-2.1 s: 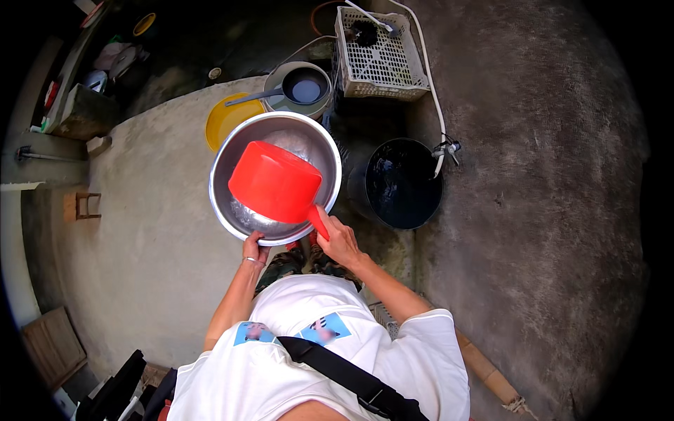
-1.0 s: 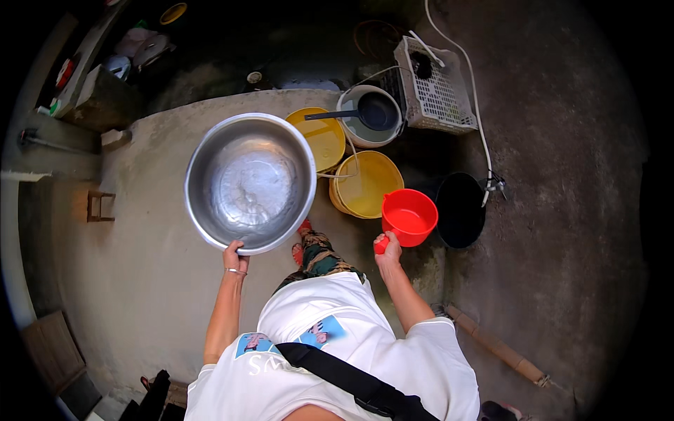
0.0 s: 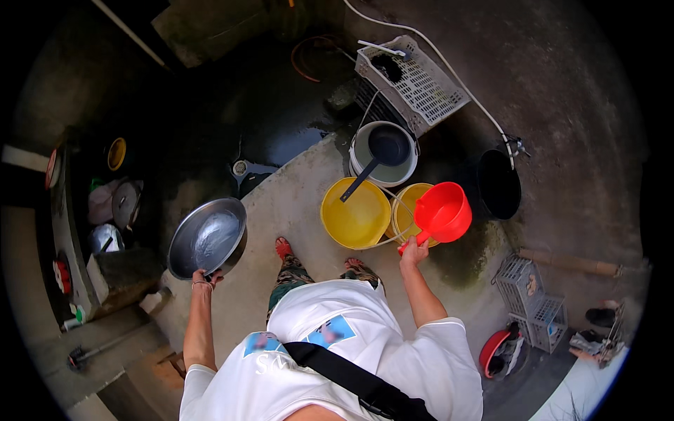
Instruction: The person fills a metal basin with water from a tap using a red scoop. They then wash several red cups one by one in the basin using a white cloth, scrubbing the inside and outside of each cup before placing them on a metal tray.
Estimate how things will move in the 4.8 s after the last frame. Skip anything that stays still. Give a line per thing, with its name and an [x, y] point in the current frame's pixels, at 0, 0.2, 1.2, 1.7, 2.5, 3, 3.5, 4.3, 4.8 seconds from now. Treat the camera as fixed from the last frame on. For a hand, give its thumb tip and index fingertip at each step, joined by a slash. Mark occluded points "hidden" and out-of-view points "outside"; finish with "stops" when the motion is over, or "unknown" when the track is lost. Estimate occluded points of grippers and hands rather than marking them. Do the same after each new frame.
metal basin: [207, 239] [173, 188] [134, 161] [183, 114] [347, 58] [412, 77] [436, 110] [418, 88] [415, 90]
red plastic scoop: [441, 214] [430, 226] [424, 223] [414, 165] [350, 52] [420, 75] [442, 111] [425, 92] [421, 92]
left hand: [200, 265]/[207, 264] [161, 218]/[166, 220] [112, 171]/[113, 146] [163, 111]/[151, 103] [304, 63]/[309, 61] [367, 45]/[367, 57] outside outside outside
right hand: [411, 236]/[419, 233] [396, 247]/[404, 244] [391, 233]/[397, 233] [384, 169]/[385, 171] [348, 72]/[350, 93] [406, 122]/[405, 123] [410, 123]/[408, 124] [387, 81]/[388, 88] [385, 85]/[384, 86]

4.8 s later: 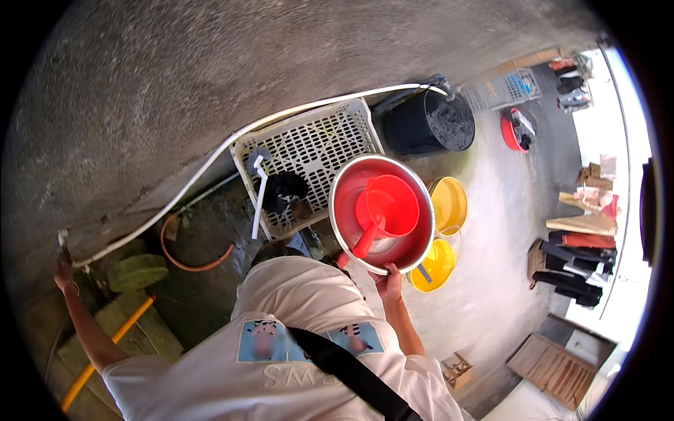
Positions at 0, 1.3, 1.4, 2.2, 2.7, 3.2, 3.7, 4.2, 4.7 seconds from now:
right hand: [387, 263]/[382, 260] [384, 252]/[380, 248] stops

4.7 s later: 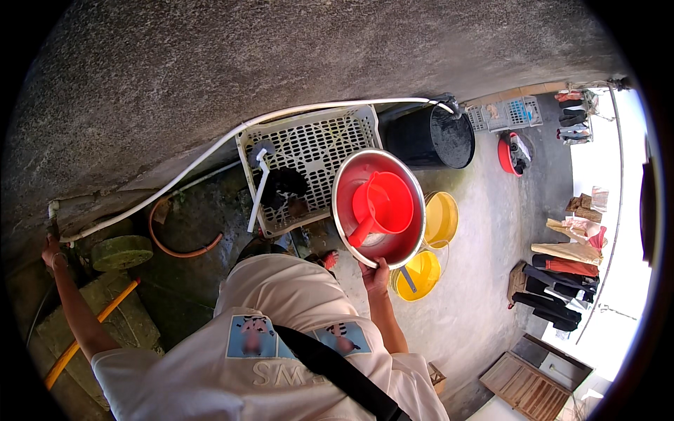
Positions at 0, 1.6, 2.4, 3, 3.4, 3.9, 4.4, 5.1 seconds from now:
metal basin: [378, 209] [379, 211] [379, 213] [378, 217] [383, 227] [407, 254] [441, 288] [459, 301]
red plastic scoop: [382, 205] [382, 206] [382, 209] [381, 213] [388, 225] [415, 251] [448, 285] [465, 298]
left hand: [49, 233]/[48, 238] [48, 233]/[49, 241] [42, 231]/[45, 241] [46, 241]/[42, 252] [117, 233]/[121, 218] [339, 255]/[324, 238] [418, 296]/[411, 283] [436, 309]/[435, 303]
right hand: [377, 257]/[372, 252] [376, 258]/[372, 252] [376, 260]/[371, 255] [374, 263]/[369, 259] [372, 275]/[368, 271] [395, 299]/[392, 292] [421, 324]/[419, 315] [452, 333]/[444, 328]

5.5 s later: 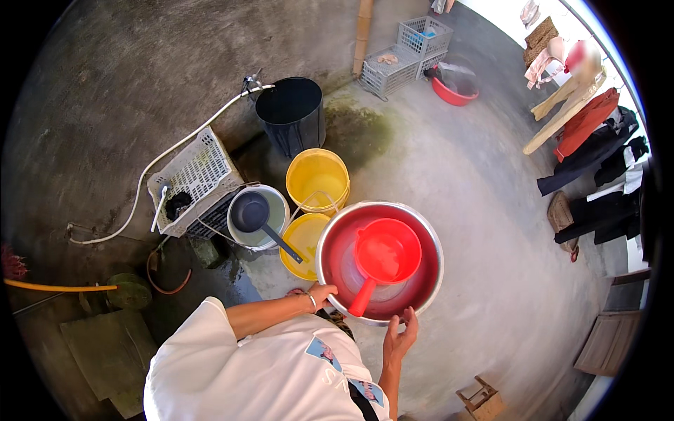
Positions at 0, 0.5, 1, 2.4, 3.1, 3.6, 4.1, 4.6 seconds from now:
metal basin: [379, 262] [411, 226] [397, 152] [333, 163] [329, 163] [326, 163] [333, 167] [340, 176]
red plastic scoop: [386, 253] [417, 215] [416, 96] [301, 94] [292, 84] [310, 115] [318, 128] [300, 77]
left hand: [336, 291]/[338, 284] [379, 257]/[376, 252] [384, 184]/[381, 184] [373, 172]/[368, 176] [368, 173]/[364, 176] [368, 175]/[362, 180] [376, 179]/[370, 183] [387, 186]/[382, 189]
right hand: [396, 318]/[414, 309] [409, 253]/[409, 258] [427, 136]/[423, 135] [320, 107]/[318, 105] [330, 82]/[323, 86] [351, 98]/[333, 103] [357, 108]/[338, 104] [333, 90]/[323, 77]

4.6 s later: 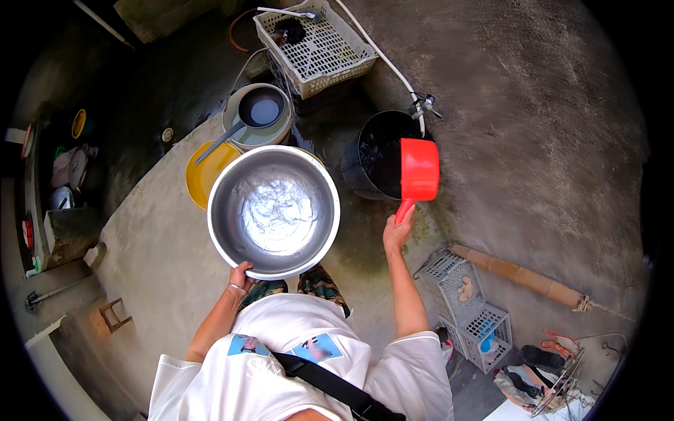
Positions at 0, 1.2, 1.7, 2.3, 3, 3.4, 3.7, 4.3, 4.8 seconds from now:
metal basin: [274, 212] [226, 239] [258, 219] [267, 219] [262, 215] [238, 223] [219, 241] [189, 286] [183, 298]
red plastic scoop: [419, 171] [402, 166] [349, 168] [298, 187] [279, 198] [362, 156] [324, 170] [290, 190] [281, 180]
left hand: [250, 264]/[251, 258] [228, 293]/[228, 291] [242, 270]/[241, 267] [247, 268]/[247, 261] [245, 270]/[245, 271] [231, 283]/[229, 283] [227, 300]/[225, 299] [217, 336]/[216, 333] [203, 348]/[202, 349]
right hand: [393, 216]/[416, 204] [398, 198]/[396, 195] [370, 235]/[366, 213] [329, 249]/[328, 221] [336, 244]/[330, 223] [351, 215]/[362, 195] [325, 213]/[326, 208] [307, 210]/[311, 207] [216, 276]/[221, 266]

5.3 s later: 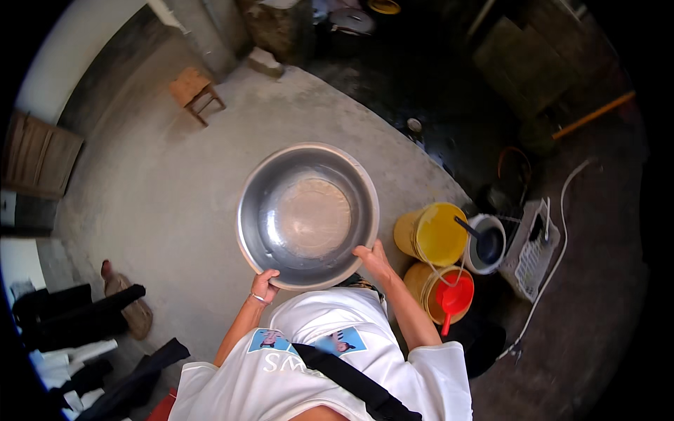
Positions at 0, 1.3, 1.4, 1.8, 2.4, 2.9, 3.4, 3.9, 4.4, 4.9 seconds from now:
metal basin: [307, 216] [120, 122] [114, 116] [106, 91] [108, 58] [112, 35] [137, 1] outside outside outside
left hand: [274, 271]/[273, 270] [112, 154]/[115, 156] [107, 145]/[111, 146] [96, 112]/[99, 114] [92, 78]/[94, 79] [98, 57]/[100, 57] [121, 18]/[123, 19] outside outside outside
right hand: [356, 248]/[354, 242] [145, 103]/[149, 103] [138, 94]/[143, 95] [127, 74]/[131, 74] [120, 52]/[125, 52] [118, 29]/[119, 30] [137, 3]/[138, 4] outside outside outside

